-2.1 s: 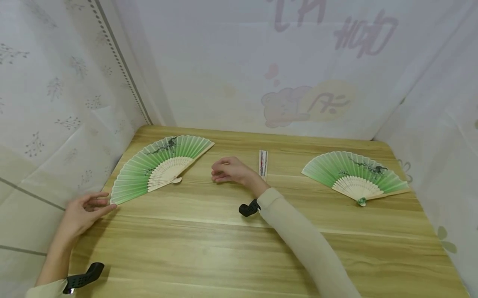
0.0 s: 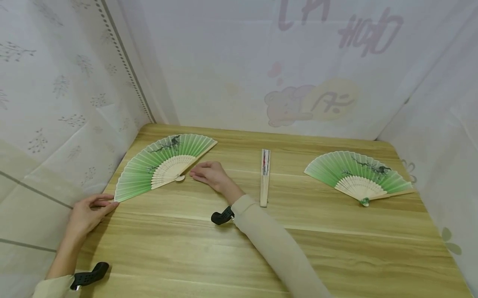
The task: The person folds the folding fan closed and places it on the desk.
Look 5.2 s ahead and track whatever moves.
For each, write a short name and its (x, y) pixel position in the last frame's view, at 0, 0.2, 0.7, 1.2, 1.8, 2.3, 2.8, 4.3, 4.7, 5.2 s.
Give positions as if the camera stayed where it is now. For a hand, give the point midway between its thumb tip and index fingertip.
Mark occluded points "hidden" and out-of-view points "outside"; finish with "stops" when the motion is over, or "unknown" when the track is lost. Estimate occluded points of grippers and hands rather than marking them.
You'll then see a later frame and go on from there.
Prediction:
green folding fan with bamboo ribs: (166, 161) (166, 161) (166, 161) (166, 161) (165, 161) (165, 160) (167, 147) (236, 114) (254, 115) (273, 119)
left hand: (107, 201) (107, 201) (106, 201) (106, 202) (106, 204) (106, 203) (108, 196) (167, 146) (181, 138) (201, 134)
right hand: (186, 168) (184, 168) (179, 167) (178, 167) (178, 168) (179, 168) (180, 159) (251, 135) (271, 138) (288, 145)

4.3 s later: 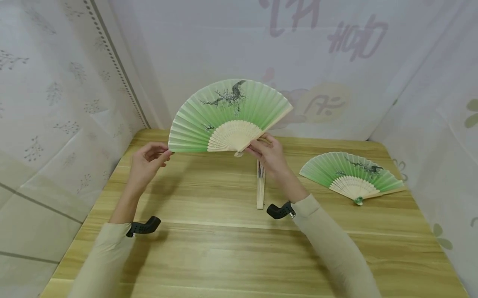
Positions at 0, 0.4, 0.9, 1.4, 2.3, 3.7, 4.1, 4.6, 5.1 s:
green folding fan with bamboo ribs: (230, 118) (248, 118) (267, 122) (273, 126) (267, 125) (266, 134) (265, 136) (264, 139) (263, 142)
left hand: (162, 151) (176, 143) (196, 138) (204, 140) (200, 137) (212, 127) (215, 126) (219, 126) (225, 123)
right hand: (246, 138) (265, 141) (282, 147) (288, 152) (284, 153) (276, 153) (275, 153) (271, 155) (269, 157)

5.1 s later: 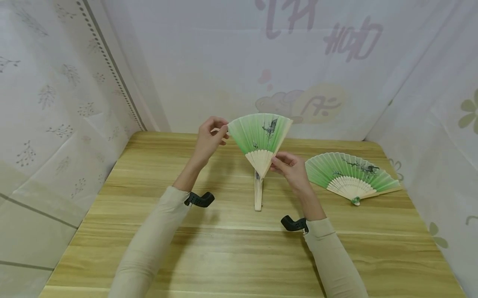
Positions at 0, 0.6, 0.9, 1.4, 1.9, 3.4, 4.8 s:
green folding fan with bamboo ribs: (260, 143) (261, 144) (261, 146) (261, 148) (260, 150) (256, 160) (257, 159)
left hand: (222, 125) (227, 125) (229, 125) (233, 124) (237, 125) (240, 131) (245, 138)
right hand: (266, 159) (266, 160) (266, 160) (266, 161) (263, 161) (255, 169) (255, 167)

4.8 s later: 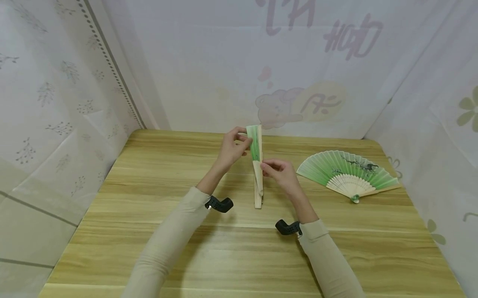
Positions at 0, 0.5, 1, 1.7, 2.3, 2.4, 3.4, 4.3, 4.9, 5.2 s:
green folding fan with bamboo ribs: (257, 157) (257, 157) (256, 158) (252, 159) (248, 162) (248, 163) (238, 171) (230, 175) stops
left hand: (245, 136) (245, 137) (246, 138) (248, 143) (240, 164) (238, 165) (228, 174) (220, 179) (218, 182) (218, 183)
right hand: (255, 165) (256, 164) (252, 165) (248, 163) (246, 162) (245, 164) (235, 177) (226, 181) stops

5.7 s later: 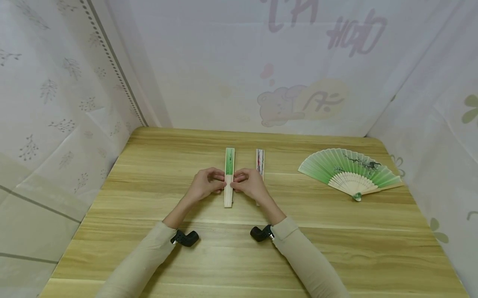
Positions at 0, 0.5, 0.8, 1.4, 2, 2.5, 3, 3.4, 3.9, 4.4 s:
left hand: (219, 181) (218, 181) (217, 177) (221, 173) (233, 168) (236, 168) (245, 167) (258, 165) (280, 164) (297, 168)
right hand: (225, 181) (225, 182) (227, 179) (248, 168) (265, 166) (280, 166) (286, 168) (297, 166) (320, 168) (353, 176)

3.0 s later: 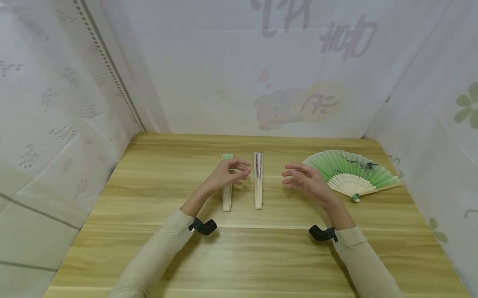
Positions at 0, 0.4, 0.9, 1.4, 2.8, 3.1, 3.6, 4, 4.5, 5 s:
left hand: (243, 170) (255, 168) (278, 166) (294, 170) stops
right hand: (283, 170) (294, 169) (317, 170) (349, 177) (370, 199) (369, 199) (367, 197) (366, 197) (365, 195) (361, 192)

